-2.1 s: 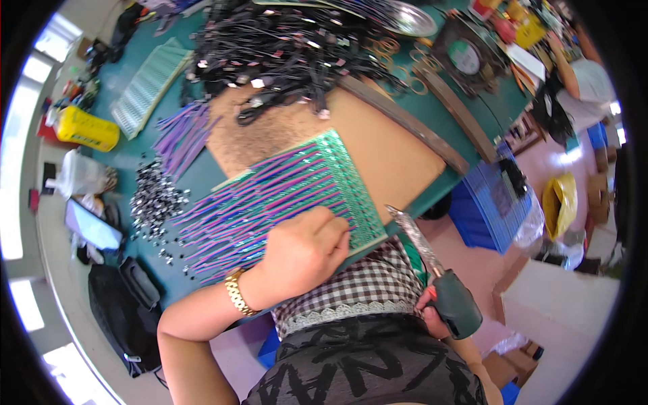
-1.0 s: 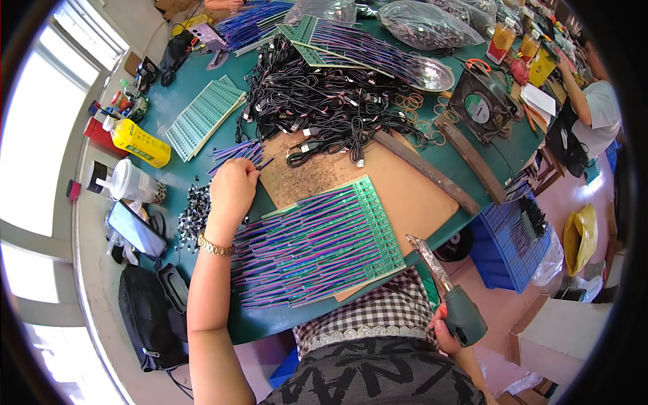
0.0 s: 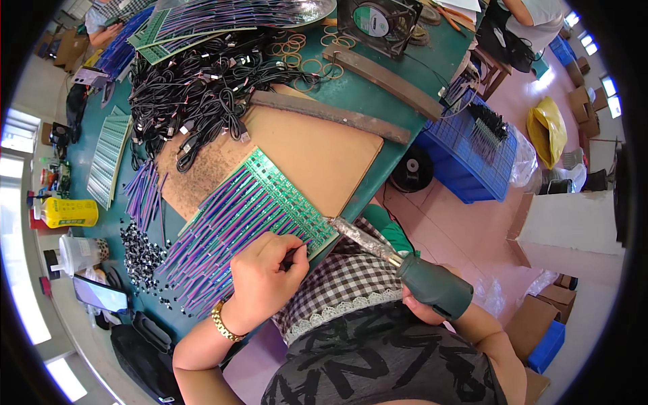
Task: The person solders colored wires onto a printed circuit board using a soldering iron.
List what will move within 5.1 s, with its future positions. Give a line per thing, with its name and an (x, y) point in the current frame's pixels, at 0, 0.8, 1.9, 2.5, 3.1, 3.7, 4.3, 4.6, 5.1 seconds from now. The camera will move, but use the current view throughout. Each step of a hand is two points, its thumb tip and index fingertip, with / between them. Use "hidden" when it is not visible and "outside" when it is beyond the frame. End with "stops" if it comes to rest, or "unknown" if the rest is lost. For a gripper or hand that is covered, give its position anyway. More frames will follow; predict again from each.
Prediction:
green soldering gun: (410, 268) (408, 279) (412, 286) (414, 286) (425, 273) (430, 257) (407, 273) (404, 274) (406, 286)
blue and pink wire: (297, 248) (300, 249) (301, 247) (303, 246) (297, 249) (289, 264) (289, 264) (289, 264) hidden
blue and pink wire: hidden hidden hidden hidden hidden hidden (258, 253) (284, 264) (295, 262)
left hand: (297, 247)/(295, 246) (297, 247)/(295, 247) (297, 247)/(296, 248) (297, 248)/(298, 247) (297, 248)/(295, 246) (159, 205)/(155, 208) (265, 250)/(262, 248) (297, 262)/(291, 260) (297, 259)/(293, 259)
right hand: (405, 296)/(405, 292) (404, 311)/(398, 290) (410, 321)/(404, 295) (412, 321)/(406, 294) (410, 300)/(415, 296) (413, 293)/(414, 289) (405, 295)/(405, 286) (402, 296)/(401, 285) (409, 305)/(407, 298)

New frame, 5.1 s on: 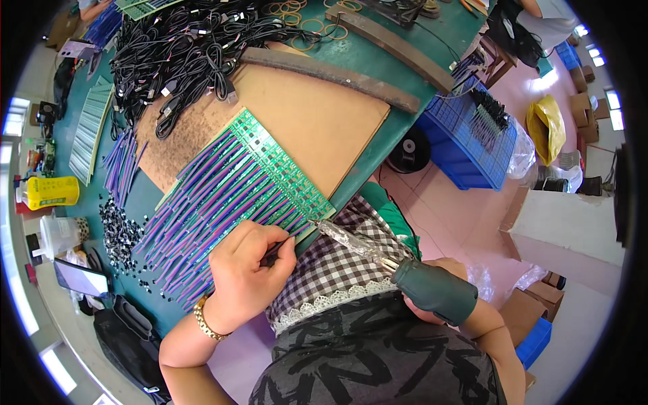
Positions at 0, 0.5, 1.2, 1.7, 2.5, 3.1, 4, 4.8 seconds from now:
green soldering gun: (405, 272) (403, 273) (406, 277) (415, 280) (414, 277) (410, 279) (410, 279) (428, 212)
left hand: (286, 239)/(283, 239) (288, 239)/(282, 241) (286, 239)/(280, 240) (285, 241)/(281, 241) (284, 239)/(280, 239) (284, 240)/(280, 240) (282, 239)/(279, 239) (284, 257)/(278, 240)
right hand: (408, 294)/(406, 286) (405, 296)/(405, 286) (409, 300)/(407, 288) (406, 304)/(402, 292) (407, 306)/(409, 294) (407, 305)/(405, 291) (407, 304)/(404, 289) (402, 252)/(401, 234)

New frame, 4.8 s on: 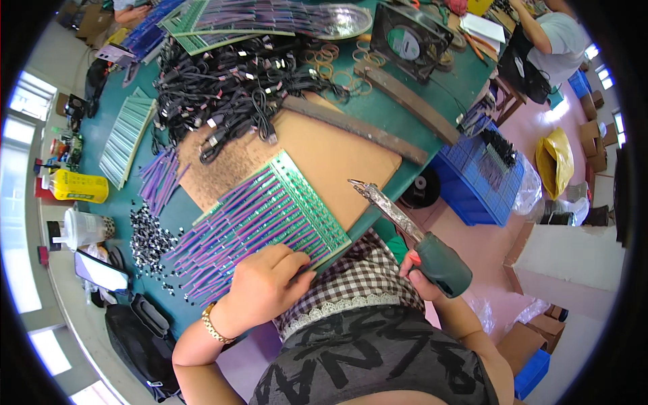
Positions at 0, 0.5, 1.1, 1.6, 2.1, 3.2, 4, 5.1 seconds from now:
green soldering gun: (427, 246) (414, 146) (412, 147) (427, 152) (415, 156) (419, 153) (379, 167) (340, 159)
green circuit board covered in wires: (271, 221) (274, 247) (189, 219) (215, 30) (224, 28) stops
green circuit board panel: (126, 137) (126, 137) (126, 137) (126, 137) (128, 136) (90, 179) (283, 204) (265, 214)
left hand: (304, 274)/(301, 260) (296, 311)/(282, 267) (130, 264)/(134, 240) (199, 48)/(216, 28) (159, 126)/(143, 115) (133, 185)/(116, 150) (319, 249)/(308, 201) (201, 241)/(199, 233)
right hand: (402, 279)/(403, 264) (404, 191)/(393, 169) (400, 177)/(392, 158) (404, 188)/(400, 165) (398, 194)/(392, 169) (403, 190)/(396, 163) (371, 216)/(359, 189) (347, 207)/(336, 182)

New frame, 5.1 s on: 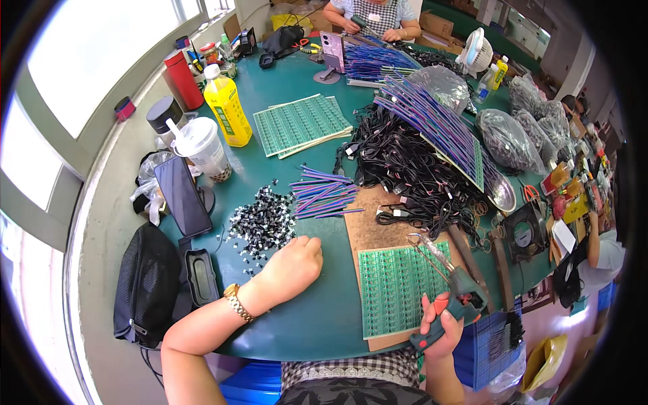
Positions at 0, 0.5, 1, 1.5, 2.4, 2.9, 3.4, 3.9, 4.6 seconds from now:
green soldering gun: (460, 283) (461, 284) (460, 288) (459, 289) (458, 304) (455, 303) (455, 292) (445, 290) (448, 296)
left hand: (311, 264)/(314, 257) (313, 302)/(332, 283) (321, 271)/(340, 256) (341, 237)/(344, 232) (338, 247)/(338, 243) (341, 254)/(346, 250) (343, 257)/(352, 252) (340, 260)/(349, 255) (306, 231)/(315, 227)
right hand: (446, 314)/(444, 295) (451, 318)/(446, 301) (449, 320)/(444, 302) (447, 323)/(441, 305) (438, 336)/(436, 312) (435, 339)/(436, 313) (440, 326)/(436, 305) (436, 325)/(430, 307) (436, 330)/(433, 311)

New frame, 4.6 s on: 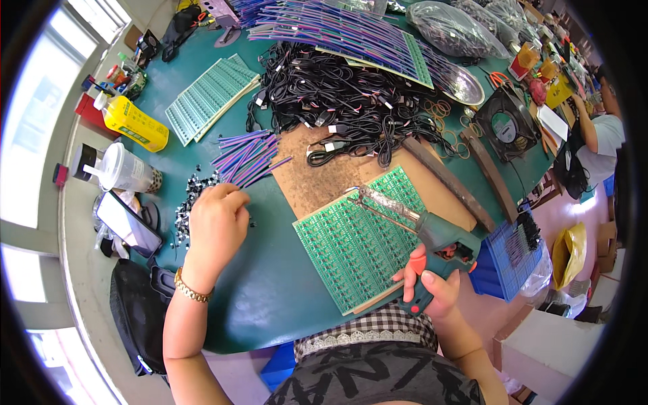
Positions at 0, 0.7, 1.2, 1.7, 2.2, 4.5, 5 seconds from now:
green soldering gun: (429, 228) (436, 231) (402, 266) (376, 285) (374, 281) (387, 282) (392, 275)
left hand: (238, 207)/(244, 199) (261, 169)/(260, 163) (282, 230)/(282, 227) (284, 237)/(284, 233) (285, 239)/(285, 235) stops
right hand: (424, 274)/(416, 250) (431, 277)/(418, 252) (394, 310)/(387, 281) (369, 326)/(365, 312) (369, 323)/(367, 310) (376, 322)/(375, 306) (382, 320)/(379, 292)

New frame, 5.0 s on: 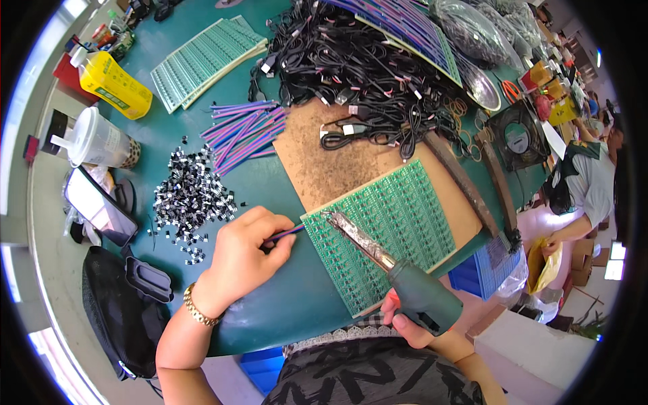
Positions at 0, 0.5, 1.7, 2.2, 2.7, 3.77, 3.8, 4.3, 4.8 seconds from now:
green soldering gun: (402, 275) (408, 270) (383, 290) (389, 292) (395, 291) (389, 294) (389, 294) (395, 295) (386, 296)
blue and pink wire: (280, 235) (299, 227) stops
left hand: (288, 235)/(287, 227) (253, 149)/(250, 145) (291, 241)/(290, 236) stops
right hand: (389, 322)/(388, 293) (395, 316)/(393, 288) (376, 326)/(374, 316) (377, 328)/(376, 312) (380, 328)/(380, 315) stops

